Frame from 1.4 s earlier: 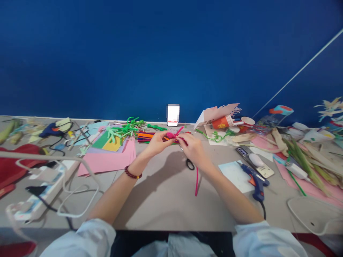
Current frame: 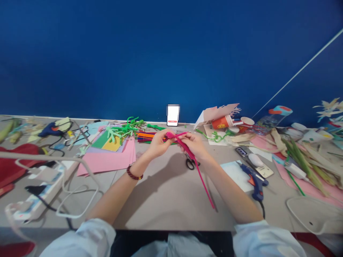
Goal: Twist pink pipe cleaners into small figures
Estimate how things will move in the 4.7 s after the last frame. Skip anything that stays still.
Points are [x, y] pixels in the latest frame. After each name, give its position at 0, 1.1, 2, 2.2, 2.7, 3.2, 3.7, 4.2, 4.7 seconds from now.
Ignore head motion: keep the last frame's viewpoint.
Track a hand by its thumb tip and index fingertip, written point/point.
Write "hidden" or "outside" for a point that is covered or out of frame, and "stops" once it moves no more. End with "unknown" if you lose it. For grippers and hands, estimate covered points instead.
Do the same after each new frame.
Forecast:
pink pipe cleaner figure: [182, 145] [176, 135] [178, 136] [178, 137] [176, 140] [178, 140] [177, 136] [176, 139] [177, 135]
left hand: [178, 138]/[174, 140] [177, 138]/[177, 135] [182, 139]/[181, 140] [182, 140]/[181, 138] [176, 134]/[174, 135] [177, 136]/[174, 137] [180, 139]/[178, 138] [177, 135]/[174, 139] [179, 139]/[178, 137]

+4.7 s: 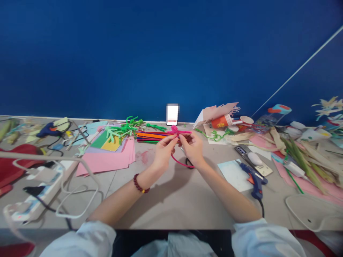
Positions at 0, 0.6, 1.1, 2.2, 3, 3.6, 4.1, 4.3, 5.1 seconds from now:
pink pipe cleaner figure: [176, 134] [172, 136] [178, 139] [178, 142] [180, 134] [173, 139] [178, 136] [181, 135] [175, 138]
left hand: [178, 139]/[177, 137] [175, 135]/[171, 138] [178, 137]/[177, 138] [182, 145]/[180, 144] [181, 142]/[185, 140] [172, 134]/[175, 136] [176, 142]/[176, 146] [180, 143]/[181, 146] [173, 141]/[171, 145]
right hand: [180, 136]/[180, 136] [179, 139]/[173, 137] [185, 133]/[184, 131] [181, 144]/[182, 143] [184, 132]/[185, 134] [178, 138]/[179, 141] [179, 136]/[180, 137] [182, 132]/[183, 134] [176, 140]/[177, 141]

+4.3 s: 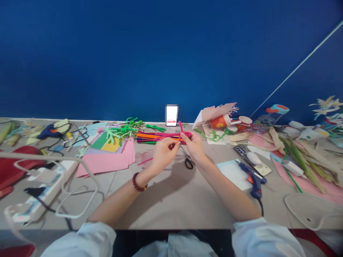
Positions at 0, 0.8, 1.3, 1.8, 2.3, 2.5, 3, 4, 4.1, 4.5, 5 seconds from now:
pink pipe cleaner figure: [180, 136] [174, 138] [178, 136] [172, 140] [179, 135] [178, 135] [175, 138] [175, 139] [175, 140] [180, 134] [178, 134]
left hand: [179, 143]/[181, 146] [172, 141]/[170, 145] [177, 141]/[178, 145] [168, 138]/[168, 141] [178, 143]/[179, 145] [174, 139]/[176, 139] [173, 140]/[171, 144] [170, 139]/[170, 142] [172, 143]/[170, 148] [180, 143]/[181, 148] [178, 139]/[178, 140]
right hand: [181, 133]/[182, 135] [175, 140]/[177, 142] [180, 133]/[182, 136] [174, 141]/[176, 143] [183, 132]/[183, 134] [181, 133]/[182, 136] [177, 137]/[179, 139] [176, 139]/[179, 142] [177, 138]/[179, 140] [183, 131]/[185, 133] [183, 133]/[183, 133]

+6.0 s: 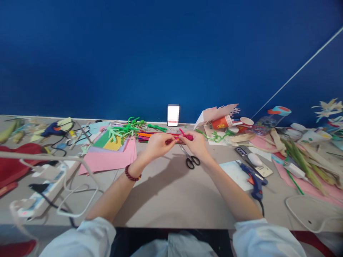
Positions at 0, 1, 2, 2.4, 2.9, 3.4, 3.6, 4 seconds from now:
left hand: [177, 141]/[175, 145] [176, 142]/[174, 146] [172, 140]/[174, 139] [168, 142]/[169, 145] [177, 141]/[178, 137] [173, 140]/[178, 139] [173, 140]/[176, 141] [173, 139]/[176, 134]

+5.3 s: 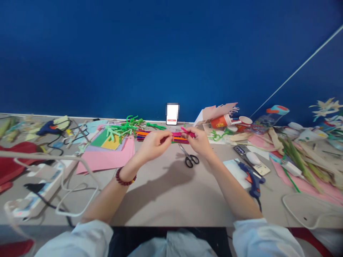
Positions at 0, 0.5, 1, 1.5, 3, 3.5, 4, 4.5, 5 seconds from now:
left hand: [171, 138]/[172, 144] [176, 139]/[176, 140] [176, 140]/[178, 141] [176, 139]/[176, 136] [175, 140]/[175, 142] [176, 137]/[177, 137] [175, 139]/[174, 143] [176, 137]/[175, 142] [173, 138]/[173, 140]
right hand: [183, 134]/[182, 134] [180, 134]/[181, 135] [181, 135]/[182, 135] [179, 137]/[179, 135] [179, 138]/[179, 140] [180, 134]/[181, 137] [180, 136]/[181, 140] [179, 135]/[179, 138] [178, 139]/[176, 141]

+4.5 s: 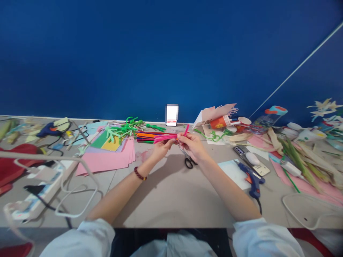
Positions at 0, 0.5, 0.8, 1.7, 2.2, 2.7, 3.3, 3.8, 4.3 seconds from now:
right hand: [179, 136]/[179, 139] [178, 139]/[176, 142] [182, 132]/[182, 134] [177, 141]/[176, 145] [181, 133]/[182, 135] [176, 140]/[178, 142] [176, 144]/[177, 147] [181, 132]/[181, 135] [176, 144]/[177, 147]

